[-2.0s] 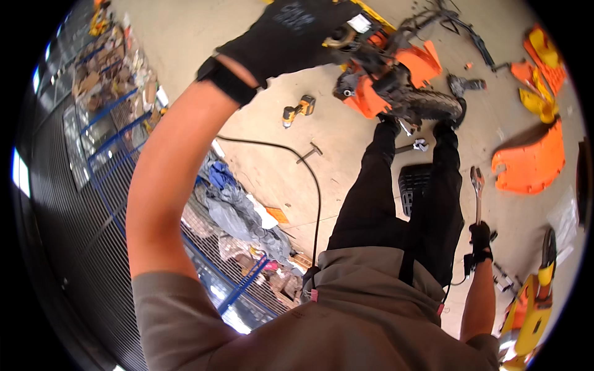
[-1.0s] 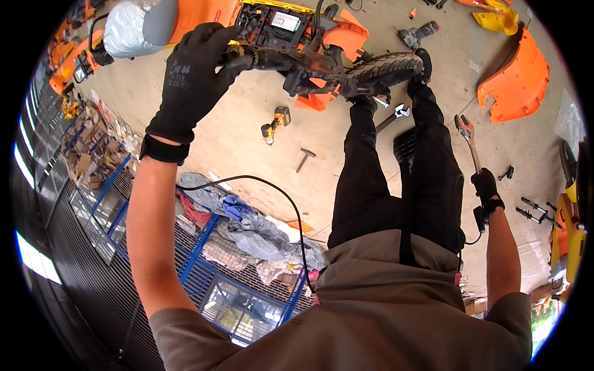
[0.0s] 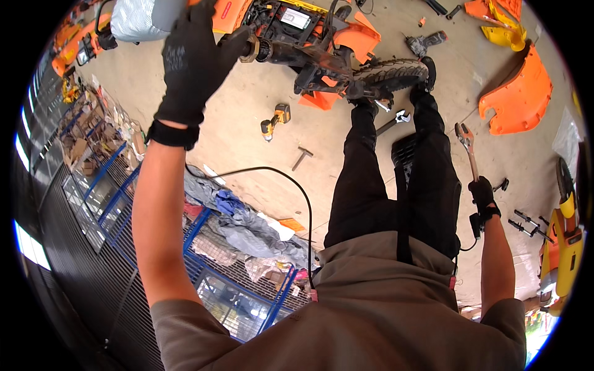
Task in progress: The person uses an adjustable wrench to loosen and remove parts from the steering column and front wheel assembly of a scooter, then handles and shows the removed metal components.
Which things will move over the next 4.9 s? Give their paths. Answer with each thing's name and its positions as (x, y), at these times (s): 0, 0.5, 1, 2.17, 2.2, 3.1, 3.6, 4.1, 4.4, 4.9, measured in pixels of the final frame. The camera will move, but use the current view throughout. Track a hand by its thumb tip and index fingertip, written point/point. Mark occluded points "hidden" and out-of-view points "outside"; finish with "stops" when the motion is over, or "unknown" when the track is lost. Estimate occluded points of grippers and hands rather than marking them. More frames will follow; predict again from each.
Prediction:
large brass-colored steering nut: (251, 48) (250, 50) (251, 48) (250, 50) (250, 50) (250, 50) (249, 48) (247, 47) (249, 50) (227, 48)
left hand: (248, 36)/outside (245, 53)/(257, 26) (242, 60)/(253, 27) (241, 58)/(260, 28) (241, 58)/(258, 29) (241, 60)/(258, 28) (242, 59)/(248, 28) (244, 57)/(250, 24) (243, 59)/(255, 26) (229, 58)/(234, 27)

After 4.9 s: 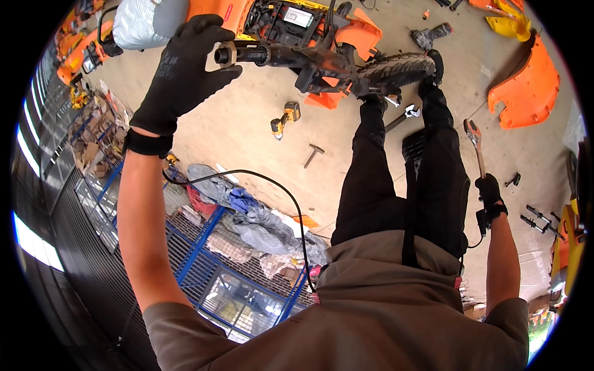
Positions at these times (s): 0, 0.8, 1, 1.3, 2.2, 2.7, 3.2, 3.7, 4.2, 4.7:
adjustable wrench: (478, 148) (485, 138) (490, 127) (492, 117) (480, 101) (491, 103) (498, 78) (490, 84) (489, 89) (487, 90)
large brass-colored steering nut: (226, 55) (187, 145) (203, 172) (221, 182) (164, 272) (149, 342) (144, 337) (149, 342) (152, 347) (152, 348)
left hand: (229, 64)/(230, 34) (198, 167)/(180, 116) (210, 190)/(201, 146) (226, 195)/(215, 159) (178, 284)/(141, 255) (162, 354)/(120, 319) (152, 346)/(116, 316) (156, 345)/(121, 325) (160, 357)/(120, 323) (163, 356)/(121, 323)
right hand: (477, 181)/(480, 183) (487, 172)/(491, 173) (498, 164)/(501, 165) (504, 156)/(507, 156) (496, 140)/(503, 140) (502, 136)/(509, 132) (510, 130)/(508, 115) (501, 125)/(503, 110) (499, 124)/(501, 112) (499, 125)/(502, 115)

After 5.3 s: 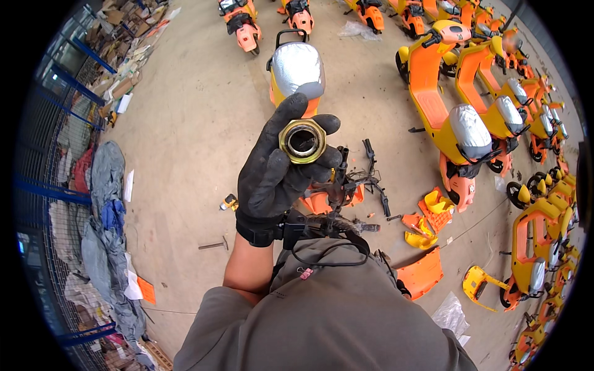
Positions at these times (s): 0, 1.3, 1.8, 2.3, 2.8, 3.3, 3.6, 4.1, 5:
adjustable wrench: (384, 262) (380, 270) (380, 275) (382, 267) (379, 265) (373, 275) stops
large brass-colored steering nut: (303, 141) (287, 149) (304, 172) (315, 180) (317, 169) (328, 173) stops
left hand: (274, 150)/(299, 99) (275, 152)/(284, 123) (300, 167)/(303, 159) (312, 174)/(313, 171) (327, 167)/(324, 166) (341, 179)/(334, 167) stops
right hand: (385, 282)/(388, 280) (381, 290)/(383, 292) (380, 295)/(383, 295) (382, 285)/(385, 285) (381, 283)/(384, 282) (375, 292)/(378, 292) stops

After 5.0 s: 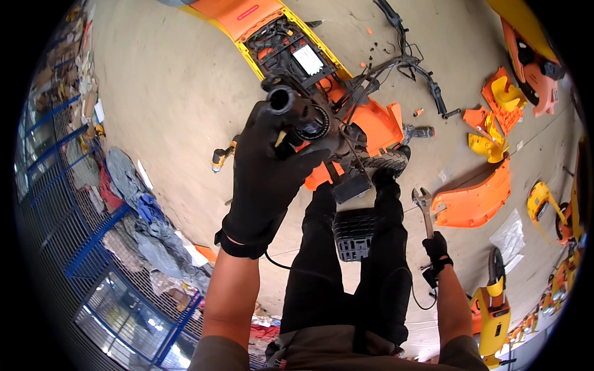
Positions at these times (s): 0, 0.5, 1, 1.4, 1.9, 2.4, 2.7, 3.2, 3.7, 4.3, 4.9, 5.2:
adjustable wrench: (426, 212) (427, 211) (417, 209) (412, 202) (412, 211) (416, 207) (418, 206) (415, 206) (416, 203) (417, 204) (419, 202) (417, 218)
large brass-colored steering nut: (282, 138) (289, 142) (281, 132) (267, 133) (260, 134) (264, 138) (276, 137) (271, 147) (258, 164) (252, 163) (271, 172) (279, 155)
left hand: (326, 150)/(308, 116) (326, 149)/(308, 106) (315, 144)/(310, 109) (299, 136)/(294, 103) (288, 135)/(279, 102) (297, 138)/(291, 108) (309, 139)/(304, 109) (301, 150)/(294, 116) (230, 140)/(277, 128) (209, 143)/(263, 132) (274, 168)/(271, 165) (287, 156)/(281, 148)
right hand: (426, 241)/(431, 239) (426, 240)/(431, 238) (416, 236)/(423, 232) (411, 228)/(416, 224) (409, 236)/(413, 234) (413, 234)/(418, 230) (415, 232)/(420, 228) (414, 233)/(420, 228) (416, 229)/(422, 225) (417, 228)/(423, 223) (422, 230)/(429, 224) (411, 235)/(421, 228)

